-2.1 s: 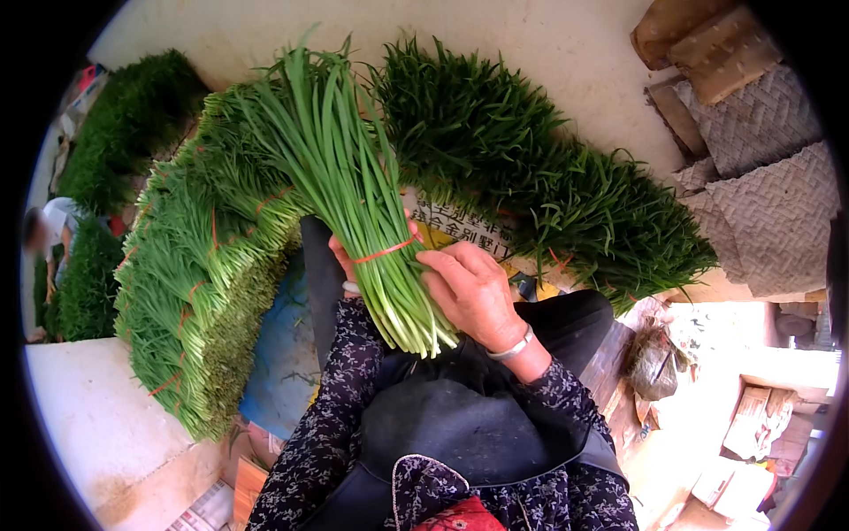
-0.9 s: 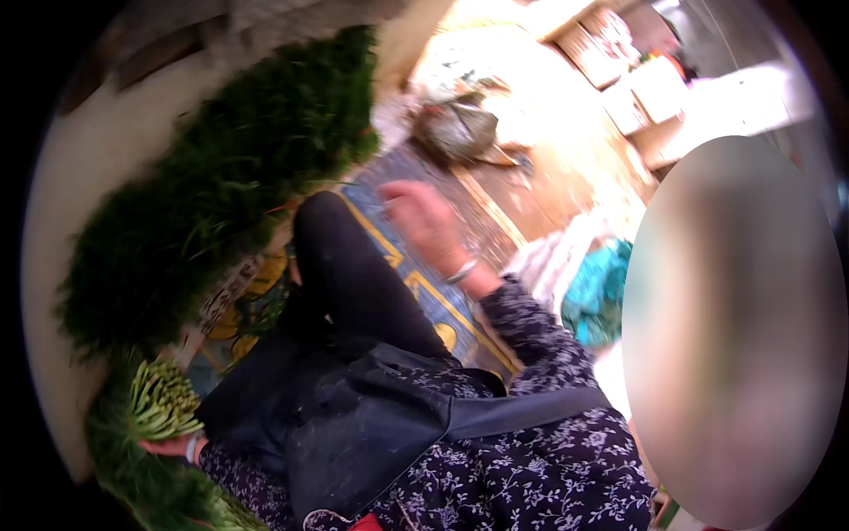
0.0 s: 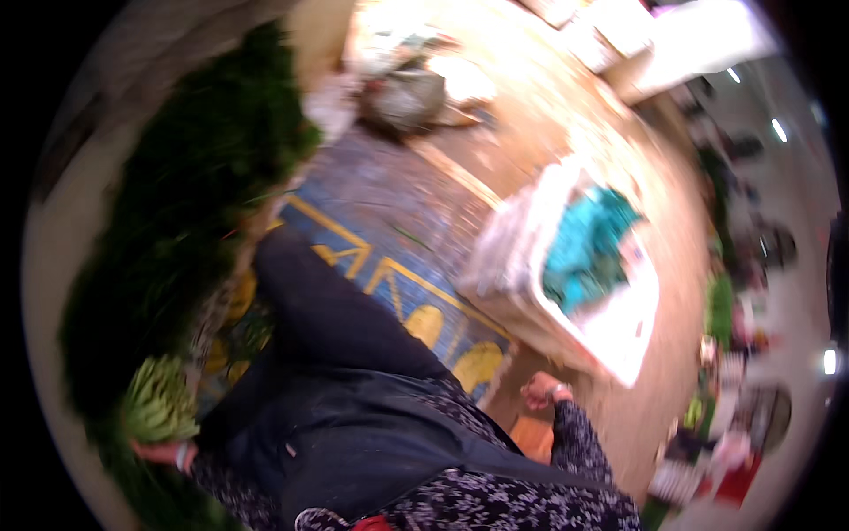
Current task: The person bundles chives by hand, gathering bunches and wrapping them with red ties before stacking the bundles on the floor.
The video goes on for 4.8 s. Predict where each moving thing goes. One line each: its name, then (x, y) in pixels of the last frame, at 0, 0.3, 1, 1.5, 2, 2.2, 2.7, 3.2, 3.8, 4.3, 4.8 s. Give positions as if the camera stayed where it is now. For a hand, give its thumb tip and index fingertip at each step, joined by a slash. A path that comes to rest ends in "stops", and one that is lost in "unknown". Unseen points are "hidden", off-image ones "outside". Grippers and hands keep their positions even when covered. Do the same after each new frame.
chive bundle with red tie: (143, 414) (127, 412) (155, 461) (168, 487) (174, 497) (179, 499) (178, 492) (181, 484) (183, 485) (183, 481) (188, 489)
left hand: (133, 429)/(128, 406) (125, 437)/(117, 401) (155, 467)/(140, 428) (169, 495)/(153, 463) (175, 501)/(162, 474) (183, 502)/(170, 477) (178, 488)/(169, 469) (182, 481)/(175, 466) (183, 486)/(174, 465) (185, 485)/(175, 460) (192, 501)/(179, 475)
right hand: (522, 390)/(527, 398) (412, 273)/(410, 250) (160, 421)/(121, 394) (141, 424)/(112, 406) (174, 449)/(169, 454) (185, 452)/(178, 453) (186, 442)/(185, 444) (196, 431)/(190, 432) (191, 435)/(188, 438) (193, 433)/(187, 432) (247, 416)/(233, 423)

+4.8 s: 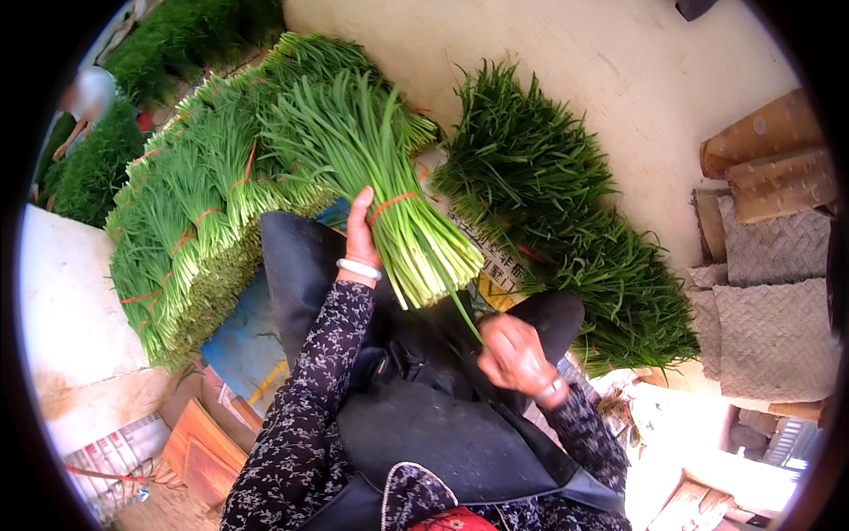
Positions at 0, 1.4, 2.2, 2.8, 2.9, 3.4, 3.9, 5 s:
chive bundle with red tie: (378, 189) (393, 164) (425, 175) (591, 108) (659, 141) (726, 439) (638, 445) (651, 376)
left hand: (364, 186)/(394, 184) (363, 185)/(398, 169) (396, 210)/(432, 199) (515, 181)/(521, 133) (573, 178)/(583, 118) (682, 456)/(717, 432) (606, 451)/(629, 432) (585, 416)/(592, 392)
right hand: (484, 351)/(487, 339) (472, 294)/(485, 275) (457, 296)/(469, 227) (599, 221)/(650, 156) (663, 275)/(720, 205) (704, 452)/(728, 439) (632, 435)/(638, 434) (655, 377)/(671, 388)

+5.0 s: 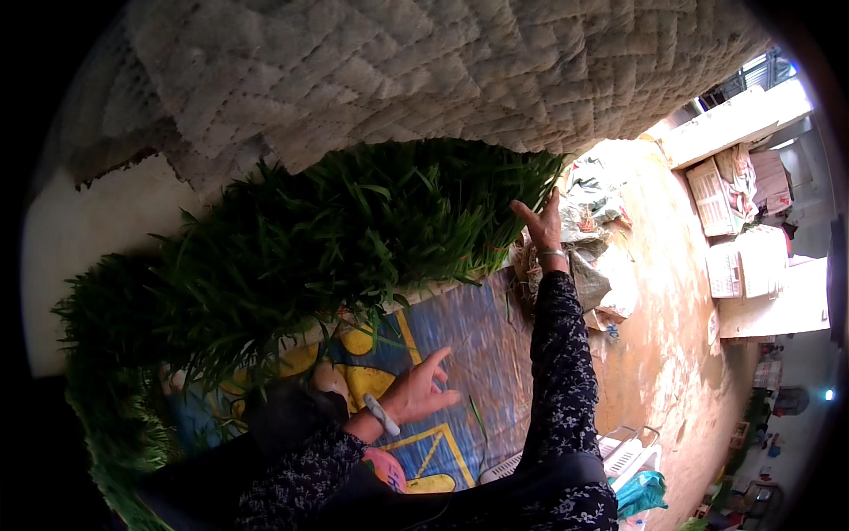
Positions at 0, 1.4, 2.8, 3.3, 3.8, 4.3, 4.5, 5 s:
chive bundle with long red tie: hidden (74, 390) (84, 384) (82, 441) (113, 436) (138, 508) (161, 502) (157, 507)
left hand: (458, 400)/(444, 349) (135, 414)/(143, 417) (179, 525)/(178, 519) (102, 445)/(110, 426) (114, 442)/(112, 420) outside/(170, 527) outside (155, 523)/(150, 476)
right hand: (515, 203)/(552, 182) (312, 398)/(315, 390) (101, 389)/(90, 367) (98, 446)/(93, 435) (156, 456)/(154, 437) (186, 518)/(178, 495) (184, 512)/(182, 483) (179, 516)/(166, 481)

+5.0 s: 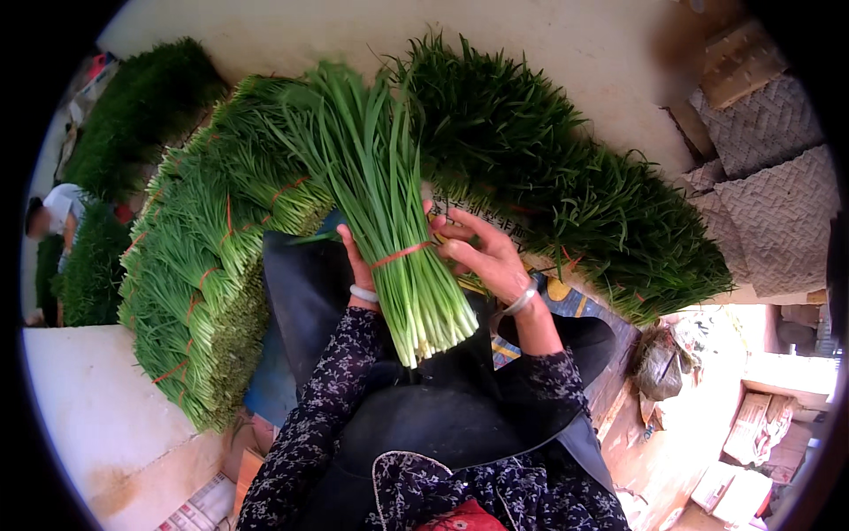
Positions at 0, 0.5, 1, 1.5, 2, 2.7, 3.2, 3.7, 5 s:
chive bundle with long red tie: (385, 219) (354, 196) (357, 202) (369, 195) (366, 192) (376, 197) (441, 179) (490, 220) (443, 231)
left hand: (337, 226)/(410, 197) (304, 199)/(370, 173) (325, 197)/(356, 185) (344, 184)/(372, 176) (331, 186)/(369, 176) (351, 198)/(384, 190) (448, 255)/(432, 217) (427, 256)/(417, 222) (426, 246)/(451, 242)
right hand: (445, 246)/(444, 217) (492, 350)/(485, 338) (436, 326)/(438, 320) (426, 277)/(441, 213) (449, 299)/(449, 276) (463, 325)/(466, 313) (448, 233)/(468, 198) (517, 213)/(489, 207) (483, 213)/(485, 207)

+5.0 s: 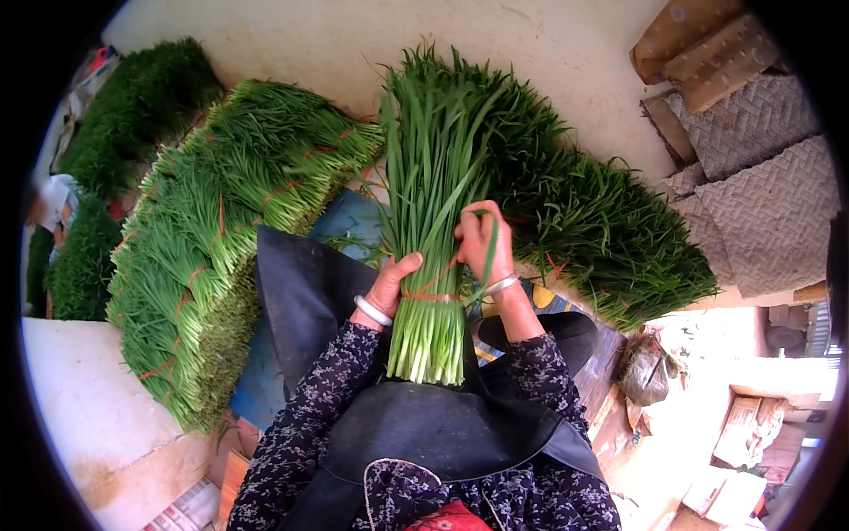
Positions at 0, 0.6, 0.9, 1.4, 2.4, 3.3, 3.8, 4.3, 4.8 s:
chive bundle with long red tie: (431, 232) (423, 204) (414, 210) (388, 190) (380, 188) (449, 202) (458, 214) (439, 203) (453, 226)
single chive leaf: (491, 250) (375, 302) (367, 338) hidden hidden hidden hidden hidden hidden
single chive leaf: hidden hidden hidden hidden hidden (407, 242) (549, 164) hidden hidden
left hand: (414, 246)/(439, 244) (421, 227)/(410, 209) (394, 213)/(395, 197) (386, 199)/(368, 181) (370, 202)/(356, 177) (447, 262)/(438, 221) (438, 264)/(438, 227) (417, 241)/(426, 214) (432, 257)/(432, 230)
right hand: (469, 216)/(471, 210) (431, 260)/(440, 253) (431, 364)/(433, 355) (410, 270)/(407, 260) (483, 361)/(495, 348) (441, 219)/(446, 210) (522, 265)/(516, 276) (449, 244)/(501, 190) (492, 224)/(532, 190)

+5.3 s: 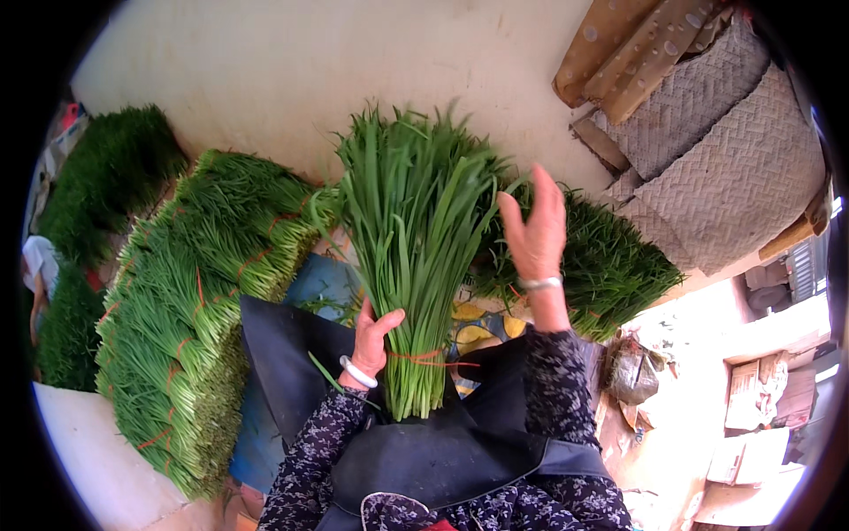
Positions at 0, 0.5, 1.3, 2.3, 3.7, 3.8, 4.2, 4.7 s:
chive bundle with long red tie: (418, 272) (414, 245) (658, 295) (620, 305) hidden hidden hidden hidden
left hand: (394, 314)/(392, 288) (407, 316)/(405, 282) (675, 317)/(684, 288) (497, 313)/(497, 294) (255, 171)/(248, 175) (263, 167)/(252, 174) (270, 170)/(244, 184) (249, 178)/(246, 182)
right hand: (490, 206)/(521, 177) (433, 288)/(440, 227) (661, 319)/(671, 300) (609, 339)/(623, 339) (407, 365)/(407, 365) (411, 373)/(412, 373) (407, 396)/(408, 397) (388, 380)/(391, 383)

